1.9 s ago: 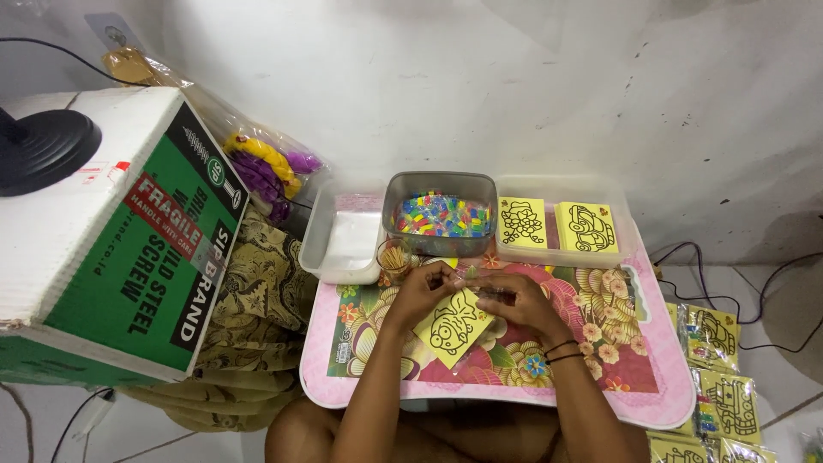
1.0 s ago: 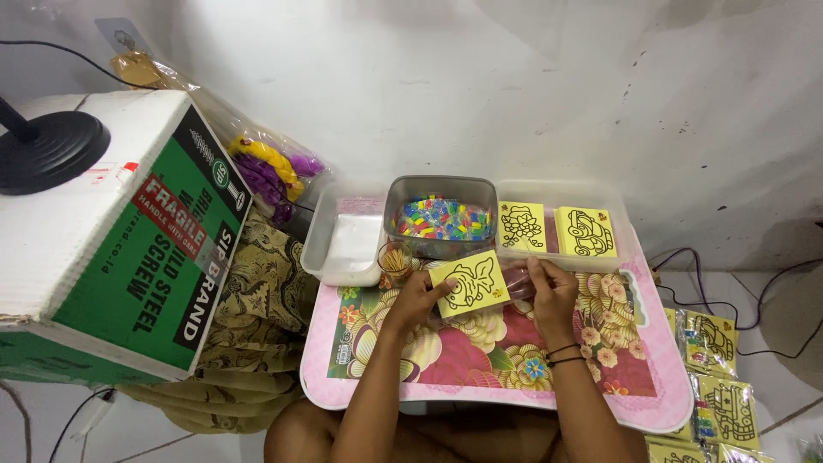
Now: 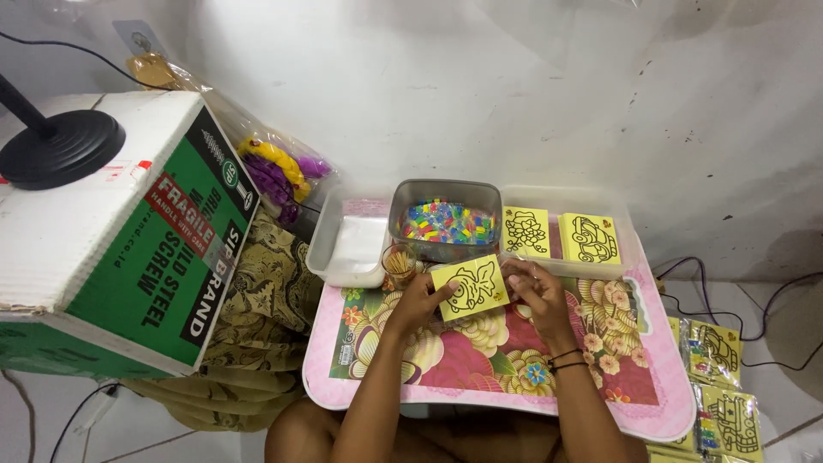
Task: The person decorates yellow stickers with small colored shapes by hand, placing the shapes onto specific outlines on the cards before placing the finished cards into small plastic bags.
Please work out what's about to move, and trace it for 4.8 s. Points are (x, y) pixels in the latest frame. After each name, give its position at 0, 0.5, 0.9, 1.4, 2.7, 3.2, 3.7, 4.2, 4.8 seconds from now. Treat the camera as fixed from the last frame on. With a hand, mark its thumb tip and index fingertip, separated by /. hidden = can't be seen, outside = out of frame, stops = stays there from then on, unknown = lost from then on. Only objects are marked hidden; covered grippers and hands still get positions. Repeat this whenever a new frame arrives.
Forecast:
wooden toothpick: hidden hidden hidden hidden hidden (413, 256) (566, 272) hidden hidden
right hand: (511, 278)/(506, 259) (509, 284)/(506, 263) (526, 268)/(514, 274) (534, 267)/(516, 286) (427, 266)/(422, 267) (425, 256)/(417, 256) (583, 283)/(585, 279) (515, 304)/(514, 295) (497, 298)/(498, 291)

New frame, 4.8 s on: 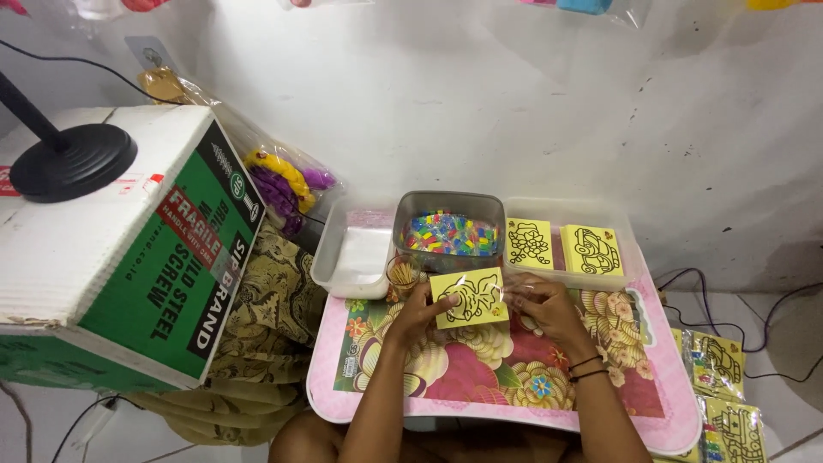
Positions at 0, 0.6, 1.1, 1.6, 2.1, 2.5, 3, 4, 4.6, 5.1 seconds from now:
left hand: (461, 297)/(458, 299) (459, 290)/(457, 293) (460, 297)/(457, 292) (462, 304)/(461, 285) (464, 306)/(459, 291) (465, 307)/(460, 291) (467, 307)/(462, 293) (467, 306)/(462, 287) (466, 315)/(461, 283) (465, 315)/(459, 284)
right hand: (504, 308)/(505, 301) (511, 301)/(513, 294) (507, 304)/(508, 294) (498, 309)/(496, 294) (502, 304)/(501, 294) (504, 301)/(509, 289) (508, 304)/(510, 286) (497, 315)/(497, 305) (498, 310)/(515, 307) (495, 310)/(527, 295)

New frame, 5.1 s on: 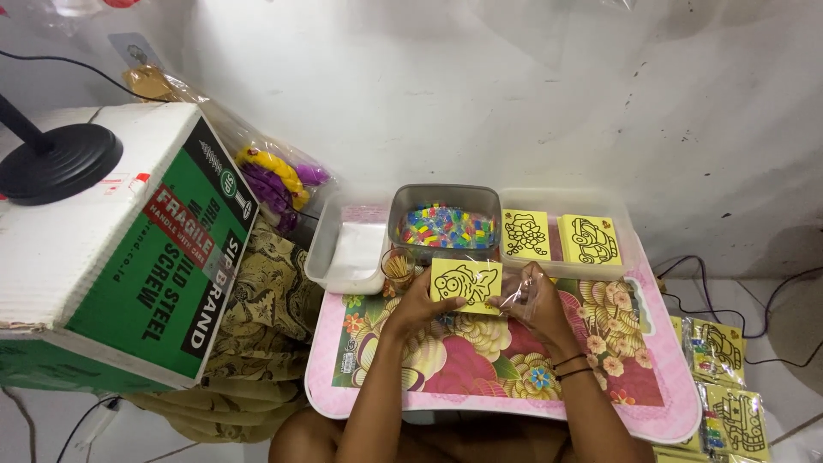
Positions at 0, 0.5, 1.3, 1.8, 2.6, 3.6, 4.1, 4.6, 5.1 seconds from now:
yellow fish card in clear plastic bag: (467, 286) (465, 284) (466, 287) (465, 285) (464, 283) (467, 282) (465, 285) (472, 311) (480, 326)
small packet of colored pieces: hidden hidden hidden hidden hidden hidden (494, 205) (555, 305) (502, 322)
left hand: (461, 307)/(454, 275) (460, 306)/(452, 275) (461, 307)/(454, 278) (460, 305)/(452, 275) (465, 304)/(455, 271) (461, 309)/(460, 278) (465, 310)/(455, 282) (472, 329)/(458, 306) (483, 348)/(471, 320)
right hand: (491, 300)/(522, 284) (487, 299)/(521, 268) (485, 307)/(491, 297) (500, 291)/(506, 293) (483, 244)/(483, 257) (447, 212)/(440, 209) (513, 193)/(498, 195) (581, 304)/(587, 274) (518, 319)/(533, 286)

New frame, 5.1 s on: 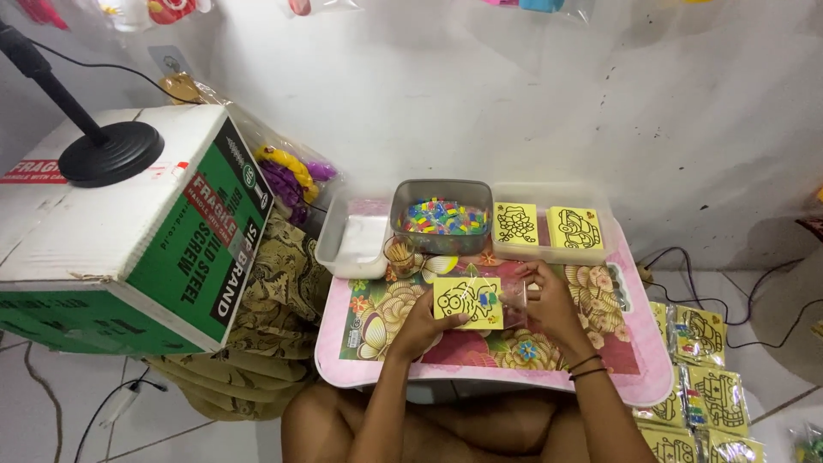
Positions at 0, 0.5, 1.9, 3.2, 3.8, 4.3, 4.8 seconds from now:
yellow fish card in clear plastic bag: (468, 302) (469, 301) (475, 289) (466, 339) (467, 329) (466, 322) (468, 321)
small packet of colored pieces: (487, 298) (461, 296) (465, 296) (473, 354) (472, 340) (471, 333) (475, 333)
left hand: (470, 319)/(460, 297) (466, 319)/(457, 296) (449, 290)/(457, 280) (431, 290)/(422, 283) (444, 299)/(433, 264) (447, 296)/(445, 278) (438, 291)/(437, 287)
right hand: (502, 296)/(517, 267) (476, 294)/(485, 291) (503, 282)/(527, 253) (482, 316)/(492, 268) (486, 307)/(500, 265) (485, 299)/(486, 292) (487, 295)/(490, 298)

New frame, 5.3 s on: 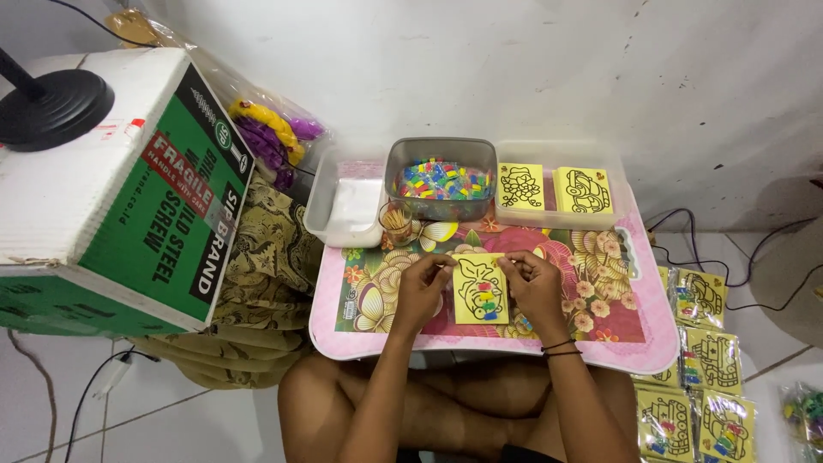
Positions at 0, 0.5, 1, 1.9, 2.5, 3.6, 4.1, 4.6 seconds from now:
yellow fish card in clear plastic bag: (480, 288) (481, 277) (488, 276) (583, 321) (746, 395) (736, 379) (708, 356) (709, 346)
small packet of colored pieces: (487, 300) (488, 290) (495, 287) (591, 333) (747, 411) (745, 396) hidden hidden
right hand: (502, 262)/(502, 260) (500, 268)/(509, 242) (506, 263)/(506, 256) (608, 321)/(608, 305) (778, 403)/(782, 387) (766, 380)/(761, 370) (713, 357)/(726, 342) (713, 362)/(725, 329)

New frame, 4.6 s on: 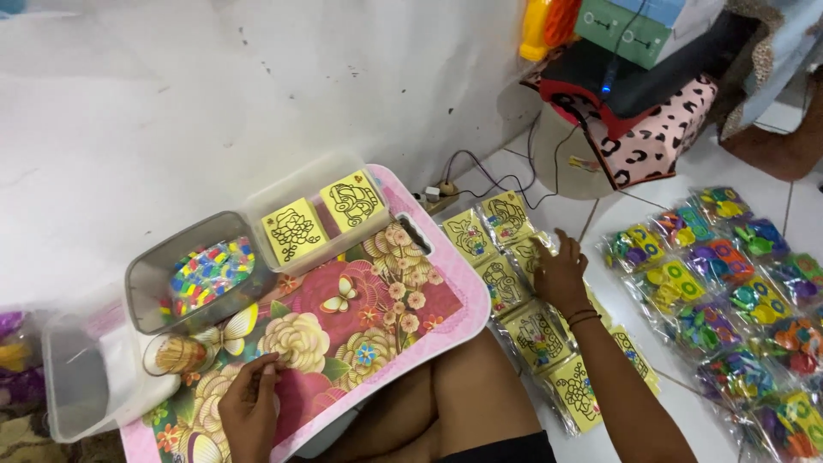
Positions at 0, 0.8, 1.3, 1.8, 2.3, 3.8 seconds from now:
empty clear plastic bag: hidden hidden hidden hidden (76, 309) (306, 358)
left hand: (270, 371)/(277, 359) (281, 366)/(287, 350) (173, 388)/(170, 375) (143, 365)/(150, 359) (65, 355)/(89, 345) (310, 348)/(304, 345)
right hand: (541, 269)/(535, 237) (310, 346)/(296, 307) (302, 347)/(287, 308) (305, 343)/(288, 313) (304, 343)/(290, 313) (320, 325)/(319, 325)

